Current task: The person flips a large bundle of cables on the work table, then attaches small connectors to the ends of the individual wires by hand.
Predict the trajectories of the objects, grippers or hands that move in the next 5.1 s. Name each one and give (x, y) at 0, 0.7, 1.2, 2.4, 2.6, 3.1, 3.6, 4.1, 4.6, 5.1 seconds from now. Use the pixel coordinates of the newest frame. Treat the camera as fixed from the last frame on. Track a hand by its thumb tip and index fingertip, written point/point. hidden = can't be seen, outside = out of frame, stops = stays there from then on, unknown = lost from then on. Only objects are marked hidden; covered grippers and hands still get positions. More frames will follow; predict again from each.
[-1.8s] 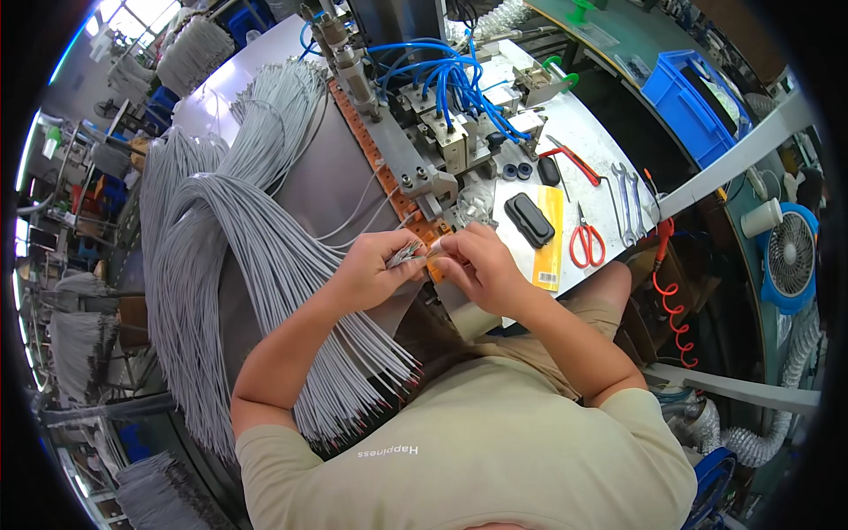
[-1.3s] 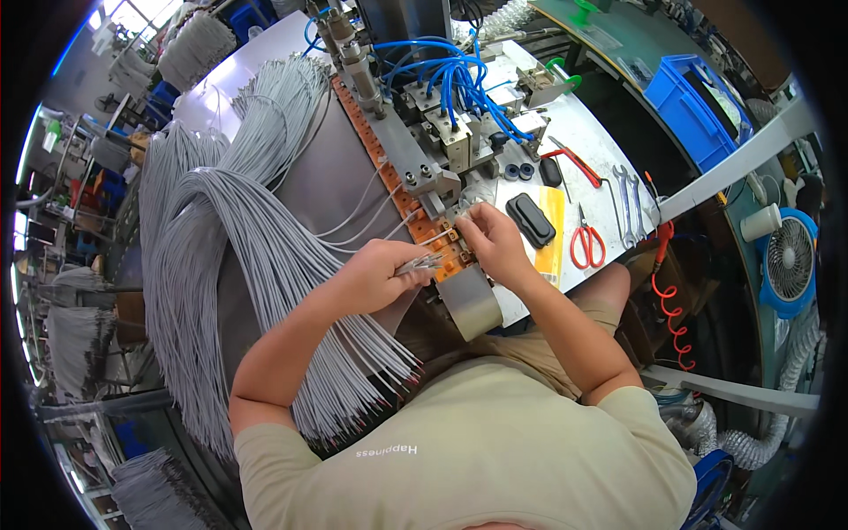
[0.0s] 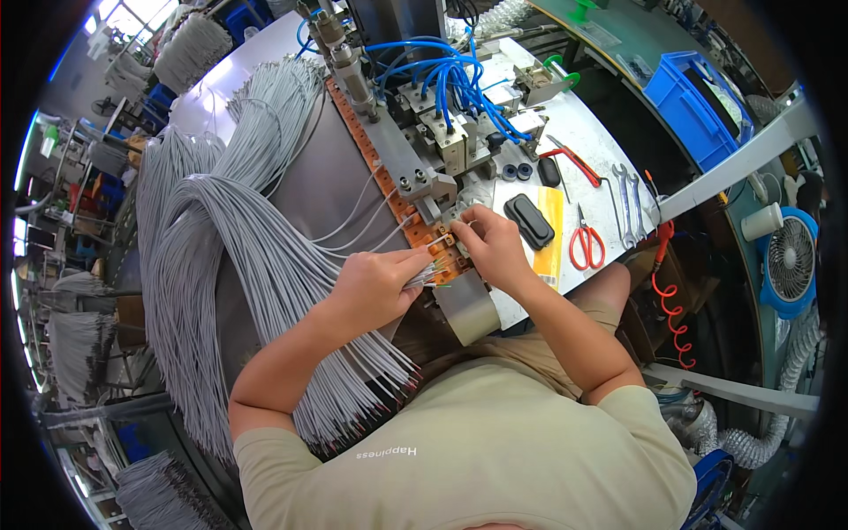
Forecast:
bunch of grey cables: (420, 274) (400, 246) (403, 254) (411, 262) (414, 264) (420, 267) (401, 243) (403, 252) (405, 252) (408, 258)
small white connector: hidden (439, 248) (435, 243) (454, 227) (449, 228) (451, 227) hidden hidden hidden hidden
small white connector: hidden hidden hidden hidden hidden hidden (456, 249) (436, 242) (435, 242) (439, 250)
left hand: (412, 289)/(429, 257) (419, 258)/(422, 246) (417, 262)/(419, 246) (418, 269)/(428, 244) (417, 273)/(431, 249) (419, 275)/(429, 254) (416, 255)/(422, 237) (416, 259)/(420, 242) (414, 260)/(416, 243) (420, 266)/(424, 255)
right hand: (455, 225)/(465, 226) (444, 261)/(451, 251) (438, 255)/(437, 245) (455, 222)/(462, 227) (452, 223)/(461, 228) (453, 222)/(461, 229) (456, 248)/(461, 246) (437, 255)/(437, 247) (433, 253)/(432, 248) (437, 262)/(440, 254)

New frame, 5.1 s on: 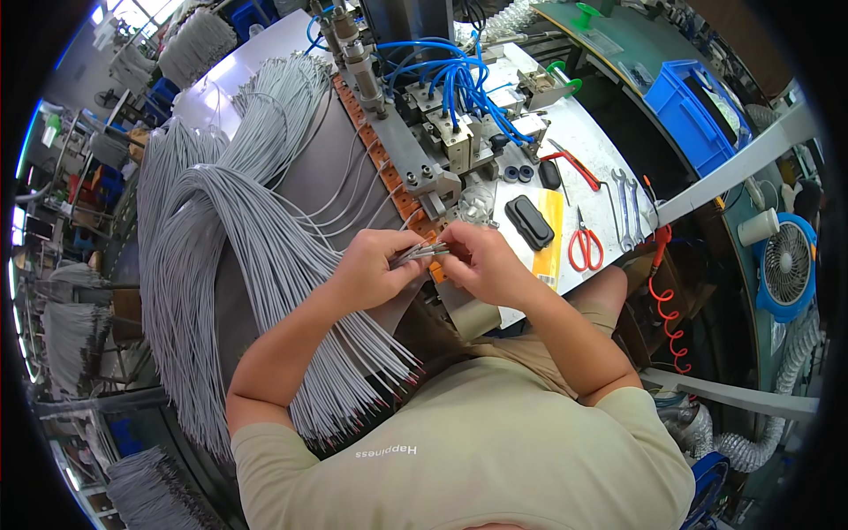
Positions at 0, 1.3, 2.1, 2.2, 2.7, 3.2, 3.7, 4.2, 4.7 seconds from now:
small white connector: (441, 246) (460, 223) hidden hidden hidden hidden hidden hidden hidden
small white connector: hidden hidden (441, 239) (439, 236) (445, 240) (442, 232) (453, 228) (458, 225) hidden
right hand: (440, 258)/(442, 250) (462, 219)/(464, 230) (439, 253)/(439, 244) (438, 253)/(440, 245) (439, 250)/(440, 244) (442, 237)/(450, 233) (456, 219)/(465, 227) (457, 217)/(463, 227) (447, 249)/(449, 241)

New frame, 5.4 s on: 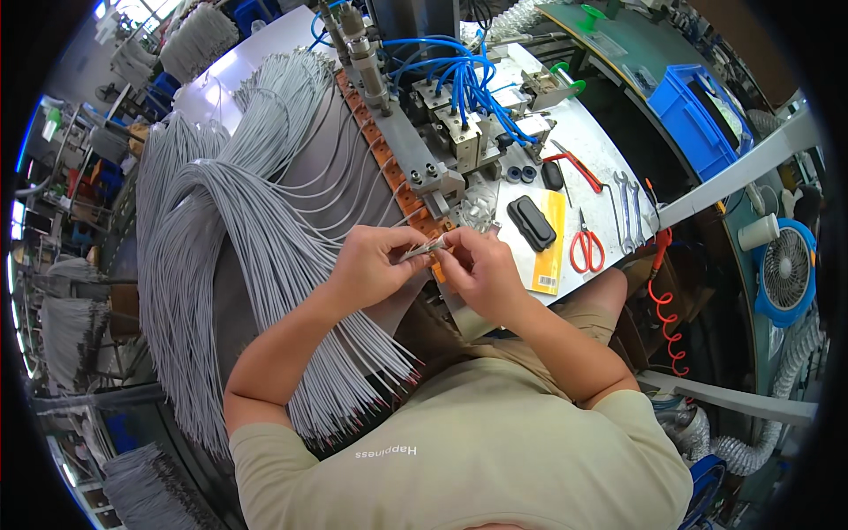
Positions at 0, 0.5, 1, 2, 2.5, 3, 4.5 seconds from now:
small white connector: (440, 241) (444, 234) (455, 226) hidden hidden hidden hidden
right hand: (441, 253)/(444, 245) (446, 236)/(455, 229) (457, 216)/(465, 226) (443, 259)/(445, 250) (441, 256)/(442, 249) (442, 264)/(447, 252) (446, 252)/(448, 244)

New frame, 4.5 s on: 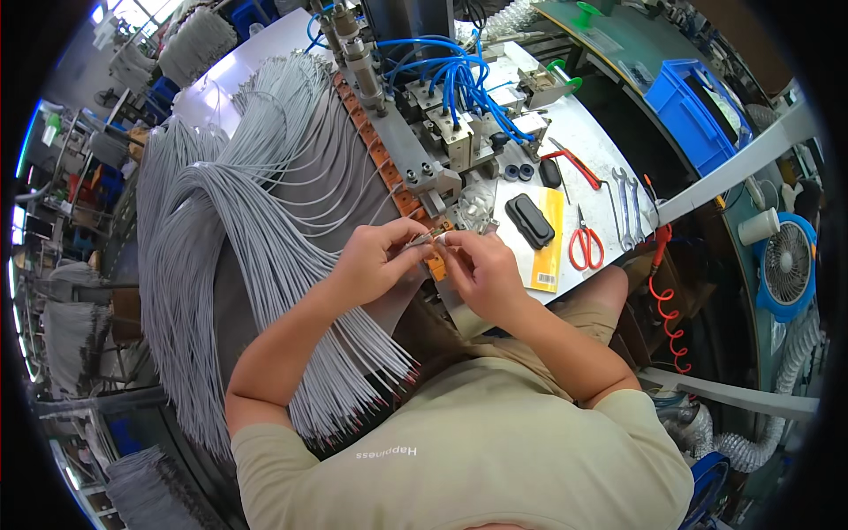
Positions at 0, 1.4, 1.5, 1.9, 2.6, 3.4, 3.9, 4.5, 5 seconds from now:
bunch of grey cables: (413, 242) (414, 259) (413, 265) (409, 250) (411, 249) (409, 253) (414, 249) (413, 259) (414, 244)
small white connector: (439, 238) (452, 225) (454, 226) hidden hidden hidden hidden hidden hidden
small white connector: hidden hidden hidden (474, 209) (438, 241) (438, 241) (458, 223) (458, 224) hidden
right hand: (442, 251)/(444, 243) (456, 217)/(463, 225) (456, 219)/(464, 226) (470, 213)/(473, 222) (440, 257)/(440, 246) (437, 251)/(440, 251) (458, 222)/(469, 223) (459, 219)/(466, 226) (448, 253)/(453, 246)

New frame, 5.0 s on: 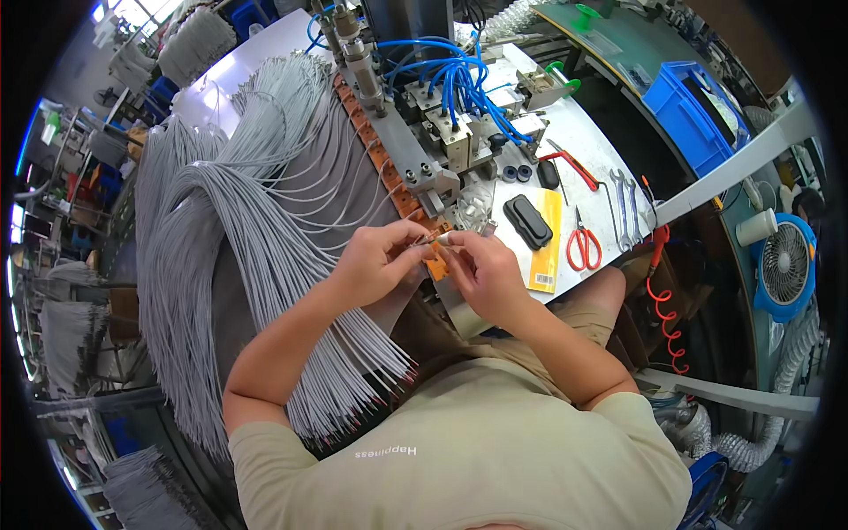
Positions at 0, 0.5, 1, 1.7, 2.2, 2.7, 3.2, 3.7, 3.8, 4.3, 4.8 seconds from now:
bunch of grey cables: (415, 244) (412, 251) (416, 250) (411, 259) (412, 246) (412, 250) (410, 244) (410, 260) (410, 262) (408, 246) (411, 249)
small white connector: (443, 238) (441, 243) (436, 243) (459, 223) hidden hidden hidden hidden hidden hidden hidden
small white connector: hidden hidden hidden hidden (442, 238) (443, 239) (447, 231) (451, 225) (458, 224) hidden hidden
right hand: (448, 253)/(453, 246) (440, 256)/(442, 247) (439, 250)/(448, 243) (459, 218)/(462, 226) (447, 249)/(450, 243) (440, 251)/(442, 248) (453, 231)/(462, 228) (456, 217)/(462, 225) (458, 218)/(462, 226) (451, 249)/(455, 244) (438, 257)/(441, 248)

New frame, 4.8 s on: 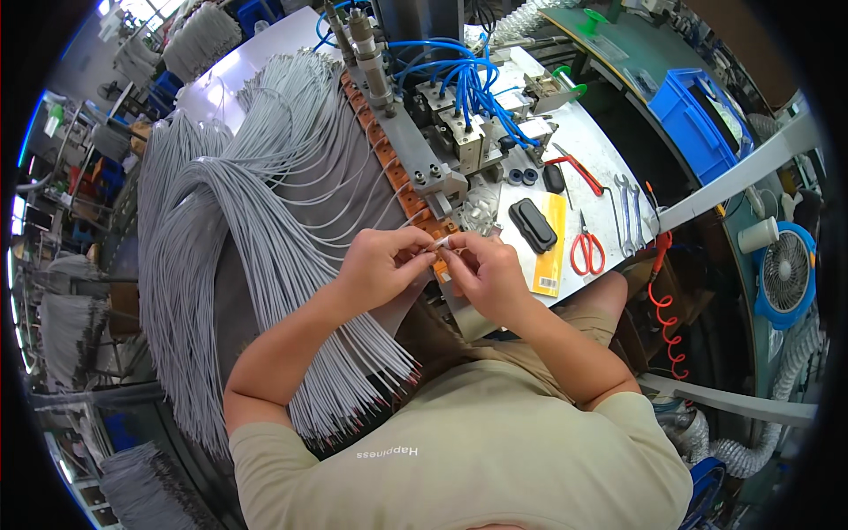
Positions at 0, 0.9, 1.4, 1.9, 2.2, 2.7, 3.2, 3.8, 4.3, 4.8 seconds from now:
small white connector: (444, 242) (459, 227) hidden hidden hidden hidden hidden hidden hidden hidden
small white connector: hidden hidden (483, 208) (446, 239) (441, 240) (447, 246) (448, 240) (453, 231) (457, 234) hidden
small white connector: hidden hidden hidden hidden hidden hidden hidden hidden (480, 216) (417, 308)
left hand: (429, 257)/(429, 248) (427, 263)/(436, 247) (426, 256)/(435, 241) (427, 256)/(432, 246) (424, 256)/(429, 243) (429, 260)/(433, 249) (429, 256)/(431, 252) (412, 254)/(412, 250) (388, 221)/(388, 214) (319, 124)/(313, 123)
right hand: (443, 259)/(445, 250) (462, 221)/(469, 227) (476, 220)/(478, 226) (445, 257)/(450, 247) (443, 253)/(444, 245) (448, 254)/(450, 246) (453, 235)/(464, 233) (461, 222)/(470, 229) (473, 218)/(477, 224) (421, 316)/(421, 313)

